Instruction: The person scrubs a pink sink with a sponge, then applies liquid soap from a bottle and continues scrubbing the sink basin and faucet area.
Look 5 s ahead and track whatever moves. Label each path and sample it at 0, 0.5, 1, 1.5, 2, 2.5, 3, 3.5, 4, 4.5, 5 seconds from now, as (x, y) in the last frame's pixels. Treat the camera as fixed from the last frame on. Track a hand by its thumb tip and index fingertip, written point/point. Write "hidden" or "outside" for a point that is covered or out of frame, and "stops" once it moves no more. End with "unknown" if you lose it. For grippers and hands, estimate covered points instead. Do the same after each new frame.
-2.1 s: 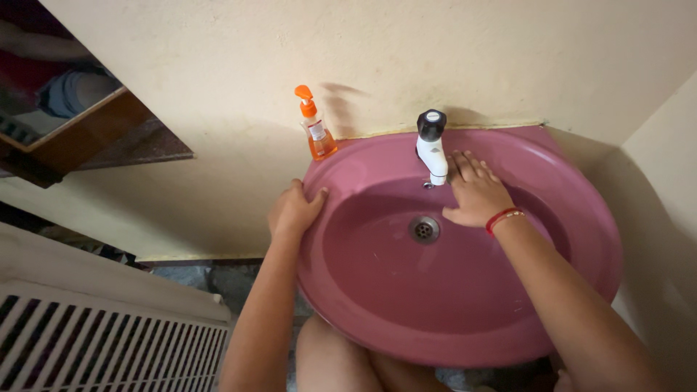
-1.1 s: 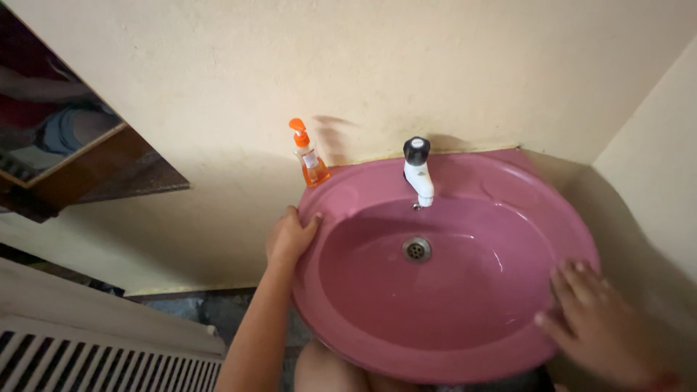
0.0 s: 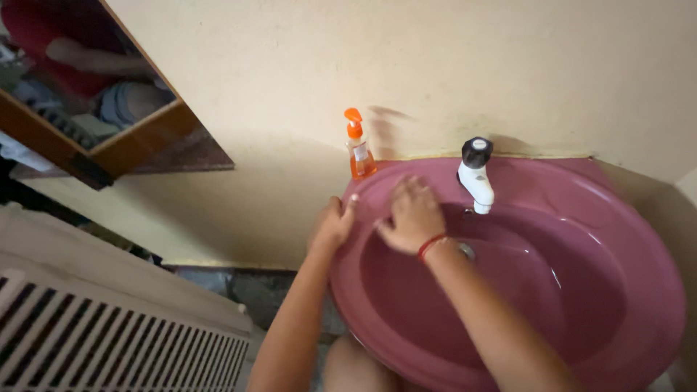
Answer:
small green scouring sponge: hidden hidden hidden (574, 347) (594, 229) (574, 221) (584, 219) (477, 255) (371, 290) hidden hidden
left hand: (352, 200)/(340, 208) (355, 197)/(340, 206) (364, 208)/(339, 203) (360, 199)/(336, 193) (361, 205)/(337, 199) (359, 202)/(335, 196) (351, 193)/(337, 200) (355, 197)/(338, 202) (346, 196)/(335, 207) (337, 192)/(336, 201) (345, 198)/(341, 203)
right hand: (381, 225)/(394, 191) (373, 310)/(364, 270) (533, 381)/(516, 336) outside/(569, 350) (570, 247)/(594, 205) (585, 235)/(573, 202) (606, 228)/(581, 215) (562, 381)/(559, 349) (362, 341)/(366, 281) (347, 323)/(344, 264) (372, 216)/(390, 181)

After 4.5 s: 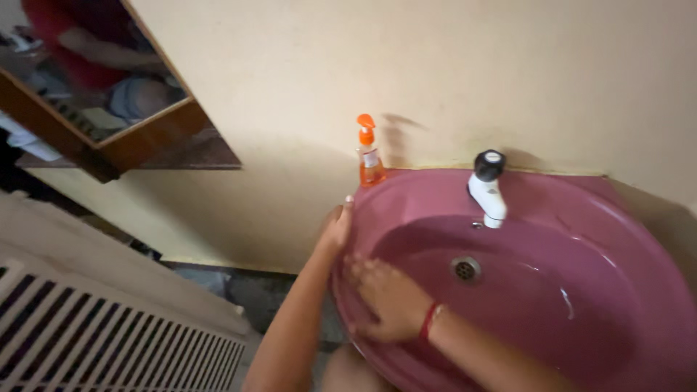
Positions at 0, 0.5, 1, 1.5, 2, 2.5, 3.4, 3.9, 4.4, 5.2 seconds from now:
small green scouring sponge: hidden hidden hidden hidden hidden hidden (464, 385) (366, 237) (407, 185) (379, 231)
left hand: (349, 196)/(347, 205) (356, 203)/(352, 207) (361, 209)/(338, 199) (368, 209)/(348, 199) (368, 209)/(352, 201) (367, 209)/(351, 202) (369, 209)/(354, 205) (357, 196)/(356, 201) (366, 205)/(352, 206) (365, 202)/(351, 203)
right hand: (354, 330)/(353, 270) (384, 223)/(403, 189) outside/(398, 354) (607, 313)/(633, 256) (489, 218)/(487, 181) (496, 224)/(502, 184) outside/(459, 377) (376, 275)/(369, 246) (399, 220)/(400, 184) (385, 256)/(375, 231)

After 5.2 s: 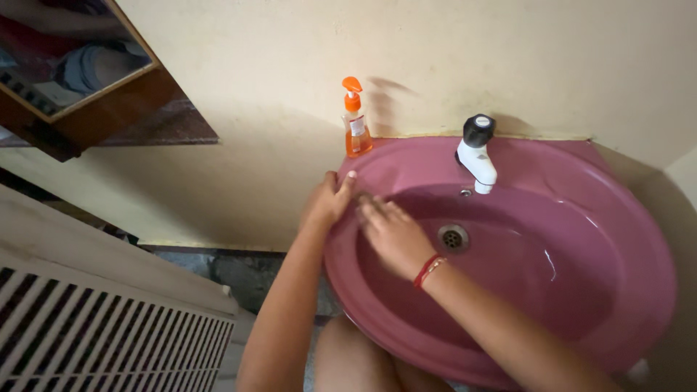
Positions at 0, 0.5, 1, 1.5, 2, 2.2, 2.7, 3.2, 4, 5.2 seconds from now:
small green scouring sponge: (367, 204) (392, 244) (397, 250) (473, 333) (386, 310) (472, 333) (592, 233) (469, 188) hidden (358, 253)
right hand: (374, 230)/(363, 204) (421, 227)/(404, 203) (417, 266)/(390, 243) (489, 343)/(467, 322) (381, 346)/(388, 295) (468, 359)/(469, 322) (566, 280)/(578, 240) (492, 222)/(479, 193) (407, 217)/(388, 195) (383, 275)/(356, 242)

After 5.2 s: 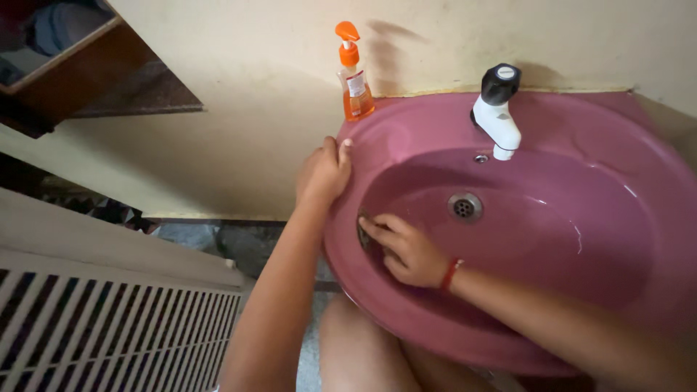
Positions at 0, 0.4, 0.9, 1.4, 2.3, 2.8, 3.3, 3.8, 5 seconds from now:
small green scouring sponge: (365, 232) (365, 206) (459, 171) (477, 299) (441, 163) (411, 202) (377, 246) (518, 190) (549, 309)
right hand: (393, 255)/(363, 220) (392, 235)/(367, 212) (490, 199)/(475, 173) (497, 316)/(475, 295) (474, 200)/(448, 168) (558, 246)/(569, 247) (415, 278)/(388, 249) (532, 218)/(529, 193) (547, 319)/(539, 294)

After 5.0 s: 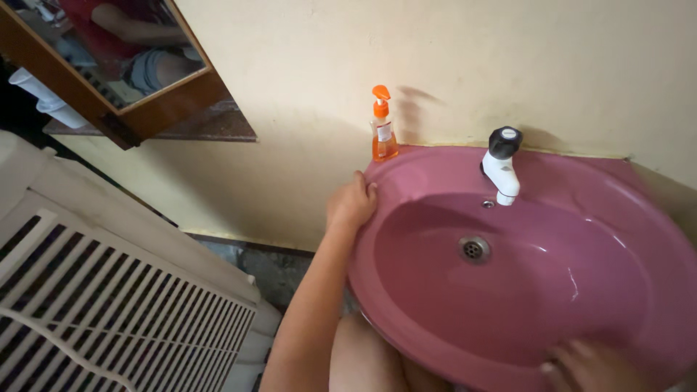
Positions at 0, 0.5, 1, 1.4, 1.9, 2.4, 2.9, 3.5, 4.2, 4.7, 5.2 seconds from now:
small green scouring sponge: (553, 358) (499, 349) (443, 339) (435, 334) (423, 327) (410, 320) hidden hidden hidden hidden (685, 252)
right hand: (550, 368)/(544, 342) (523, 369)/(520, 350) (430, 374)/(433, 324) (491, 360)/(502, 338) (516, 376)/(500, 344) (394, 351)/(404, 307) (514, 363)/(521, 343) outside/(586, 363) (545, 217)/(574, 173) (562, 181)/(595, 164) (627, 297)/(689, 245)

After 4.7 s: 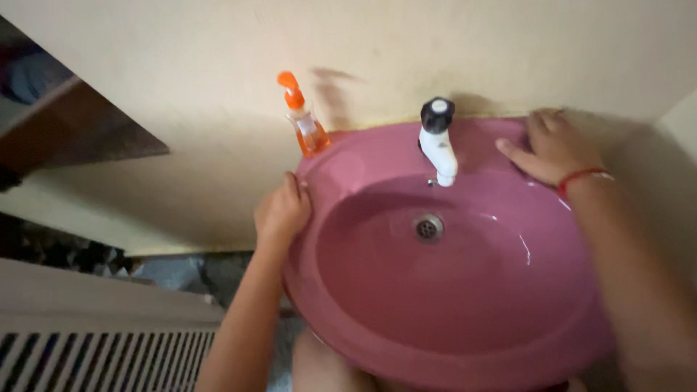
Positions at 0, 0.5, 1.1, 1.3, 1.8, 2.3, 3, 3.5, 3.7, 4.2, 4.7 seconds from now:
small green scouring sponge: hidden (624, 206) (564, 196) (545, 193) hidden hidden (429, 333) (446, 329) (421, 331) (501, 338) (573, 342)
left hand: (304, 183)/(293, 184) (306, 178)/(295, 180) (303, 179)/(294, 181) (302, 180)/(292, 182) (301, 180)/(291, 182) (302, 181)/(291, 183) (306, 182)/(294, 183) (307, 180)/(294, 181) (307, 181)/(294, 181) (306, 181)/(292, 177) (297, 212)/(282, 192)
right hand: (501, 146)/(532, 120) (574, 260)/(628, 197) (537, 277)/(568, 215) (526, 246)/(553, 180) (453, 180)/(483, 124) (525, 251)/(541, 203) (434, 332)/(433, 325) (454, 322)/(459, 307) (432, 329)/(433, 325) (480, 358)/(496, 336) (568, 371)/(570, 331)

